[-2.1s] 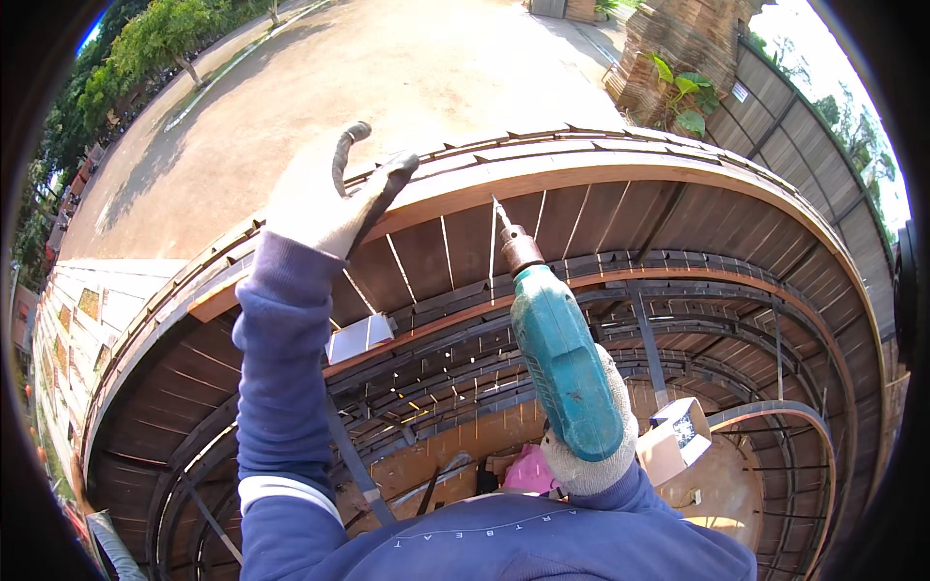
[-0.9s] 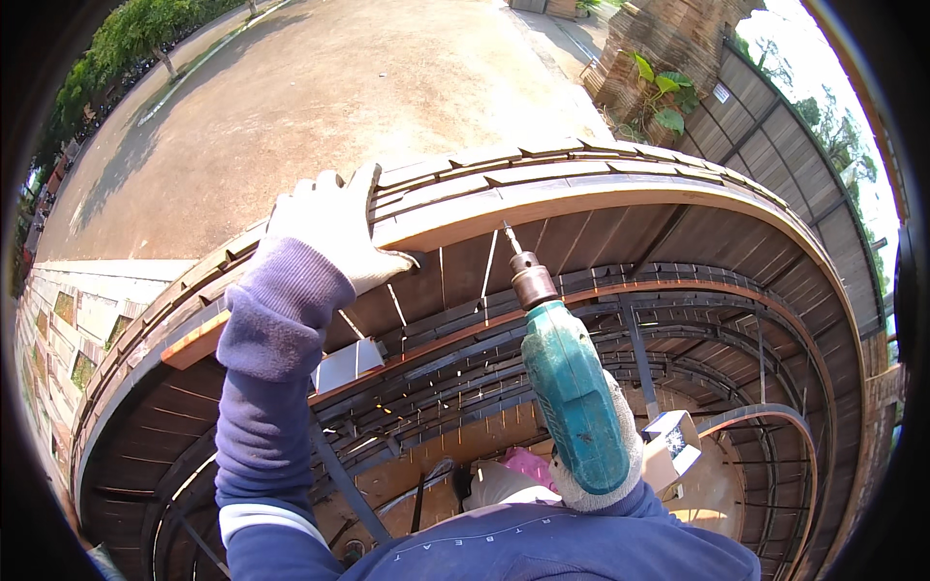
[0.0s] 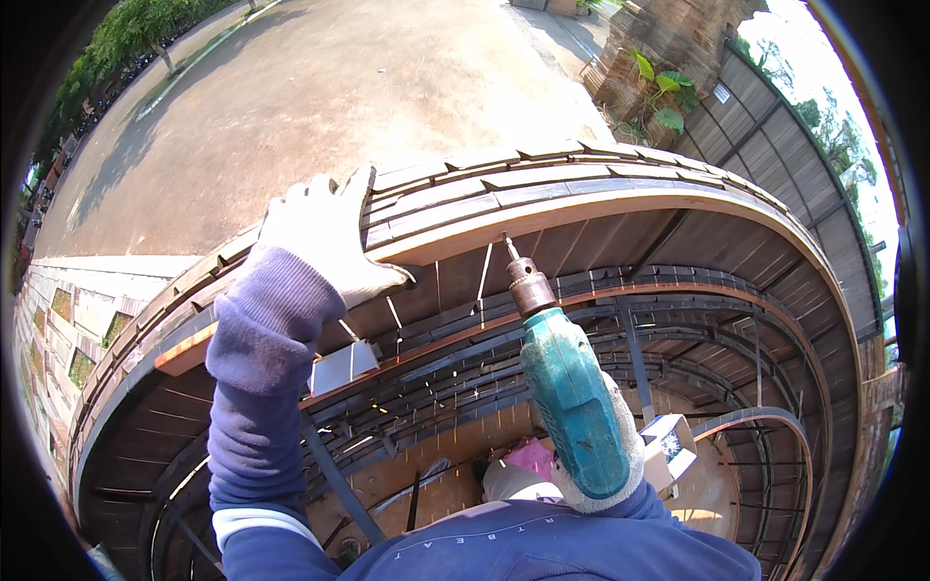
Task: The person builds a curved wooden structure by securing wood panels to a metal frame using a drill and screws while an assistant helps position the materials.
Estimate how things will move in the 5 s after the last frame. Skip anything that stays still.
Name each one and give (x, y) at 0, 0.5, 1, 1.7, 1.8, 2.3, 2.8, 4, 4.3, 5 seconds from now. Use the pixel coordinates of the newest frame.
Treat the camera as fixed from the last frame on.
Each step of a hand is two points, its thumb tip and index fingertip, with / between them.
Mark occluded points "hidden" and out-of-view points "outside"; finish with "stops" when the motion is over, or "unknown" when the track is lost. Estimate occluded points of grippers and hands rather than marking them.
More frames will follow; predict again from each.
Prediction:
teal electric drill: (568, 395) (562, 391) (549, 382) (564, 481) (564, 503) (443, 554) (408, 563) (429, 548) (433, 552) (421, 554)
left hand: (387, 275)/(360, 167) (378, 275)/(357, 169) (379, 271)/(356, 168) (365, 235)/(349, 152) (392, 264)/(384, 189) (396, 515)/(403, 483) (390, 536)/(415, 524) (416, 521)/(436, 513) (426, 527)/(444, 519) (409, 528)/(430, 518)
right hand: (602, 398)/(576, 380) (576, 412)/(571, 380) (558, 432)/(574, 367) (564, 547)/(576, 484) (559, 561)/(578, 502) outside/(475, 552) (658, 471)/(657, 461) (683, 398)/(681, 391) (710, 420)/(715, 402) (540, 580)/(530, 570)

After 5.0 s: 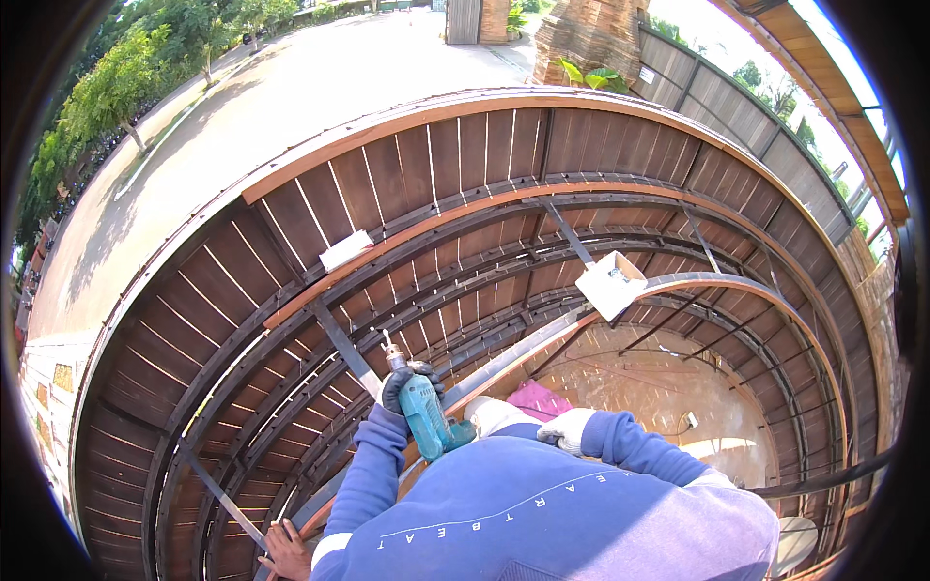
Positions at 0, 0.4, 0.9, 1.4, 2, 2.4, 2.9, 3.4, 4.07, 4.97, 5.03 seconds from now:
teal electric drill: (421, 411) (423, 415) (417, 408) (404, 466) (405, 462) (389, 454) (366, 443) (408, 424) (416, 396) (369, 232) (366, 230)
small metal screw: hidden hidden hidden (371, 371) (362, 376) (341, 365) (316, 339) (345, 319) (332, 273) (310, 163) (308, 164)
left hand: (405, 370)/(424, 370) (407, 372)/(426, 371) (405, 377)/(423, 374) (414, 444)/(417, 423) (413, 439)/(411, 421) (386, 429)/(394, 414) (350, 404)/(371, 397) (387, 370)/(402, 370) (367, 321)/(403, 322) (331, 180)/(367, 188) (329, 180)/(366, 188)
right hand: (552, 445)/(539, 438) (526, 382)/(517, 379) (462, 345)/(452, 342) (378, 346)/(356, 351) (369, 358)/(348, 371) (373, 355)/(330, 350) (423, 441)/(376, 398) (424, 479)/(404, 420) (450, 443)/(456, 375) (380, 272)/(386, 211) (381, 264)/(380, 208)

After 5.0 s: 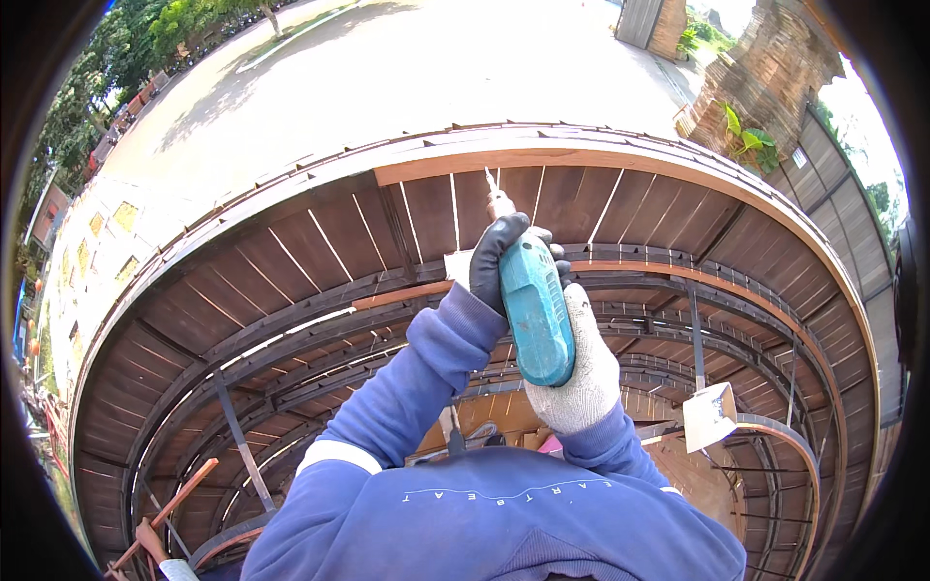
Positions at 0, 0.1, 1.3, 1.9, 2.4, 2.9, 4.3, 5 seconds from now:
teal electric drill: (533, 302) (532, 300) (534, 297) (527, 292) (528, 290) (524, 289) (515, 277) (529, 432)
left hand: (511, 213)/(548, 236) (508, 212)/(546, 235) (510, 220)/(545, 223) (504, 219)/(542, 223) (503, 215)/(542, 218) (503, 217)/(540, 220) (488, 206)/(527, 209) (512, 376)/(528, 366)
right hand: (526, 356)/(564, 287) (532, 349)/(560, 284) (563, 309)/(548, 300) (555, 301)/(542, 296) (565, 290)/(543, 289) (562, 287)/(538, 288) (520, 337)/(553, 245) (551, 485)/(544, 379)

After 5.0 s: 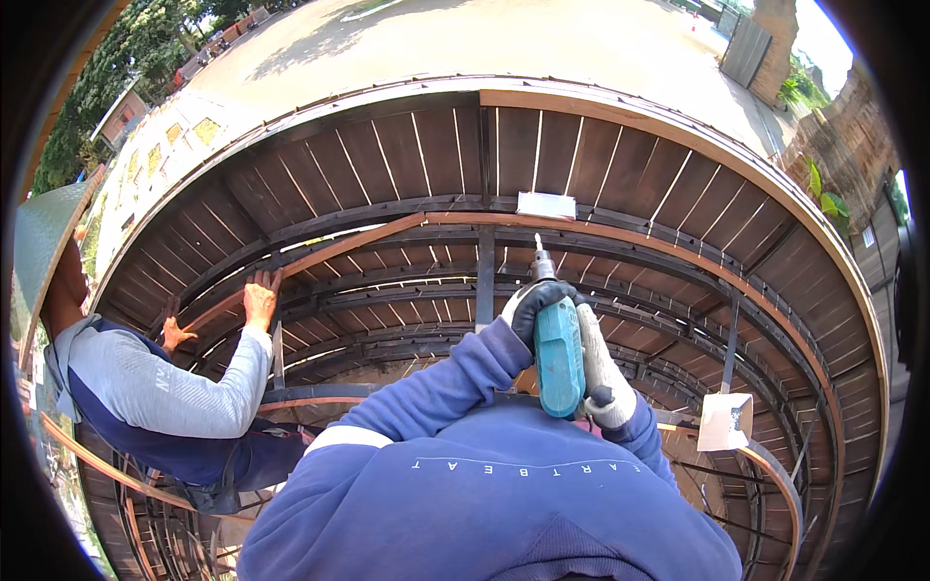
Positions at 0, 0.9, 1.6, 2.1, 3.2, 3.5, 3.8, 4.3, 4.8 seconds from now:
teal electric drill: (558, 349) (440, 403) (424, 395) stops
left hand: (557, 290)/(572, 290) (437, 365)/(446, 360) (423, 361)/(428, 352) (418, 361)/(422, 352) stops
right hand: (566, 397)/(585, 305) (494, 440)/(512, 394) (591, 396)/(607, 365) (578, 385)/(589, 364) (588, 387)/(597, 373) stops

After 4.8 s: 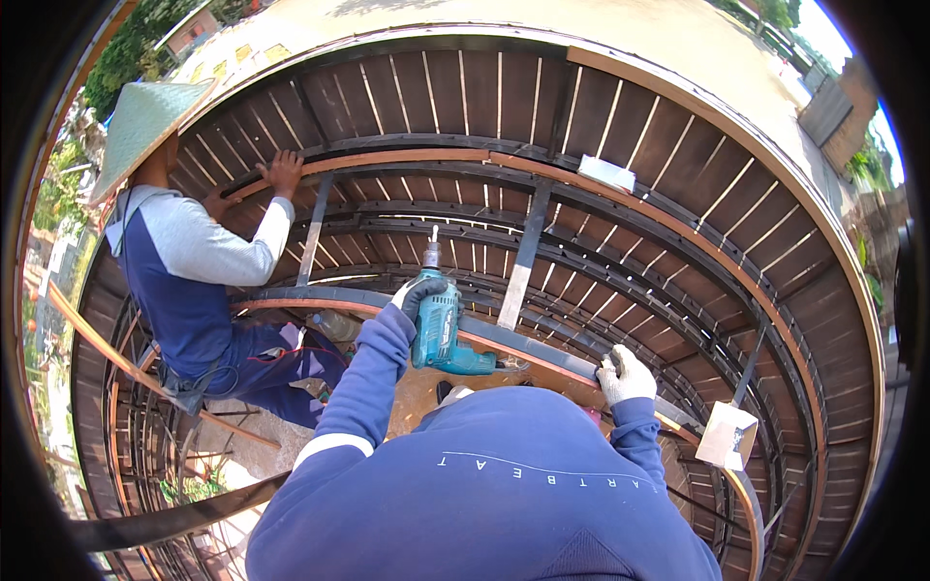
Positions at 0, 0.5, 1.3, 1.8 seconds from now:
teal electric drill: (436, 322) (416, 321) (432, 323) (438, 323)
left hand: (441, 285)/(450, 282) (418, 273)/(437, 277) (435, 286)/(446, 284) (443, 278)/(450, 279)
right hand: (606, 362)/(619, 349) (734, 423)/(743, 411) (728, 420)/(731, 413) (729, 412)/(732, 408)

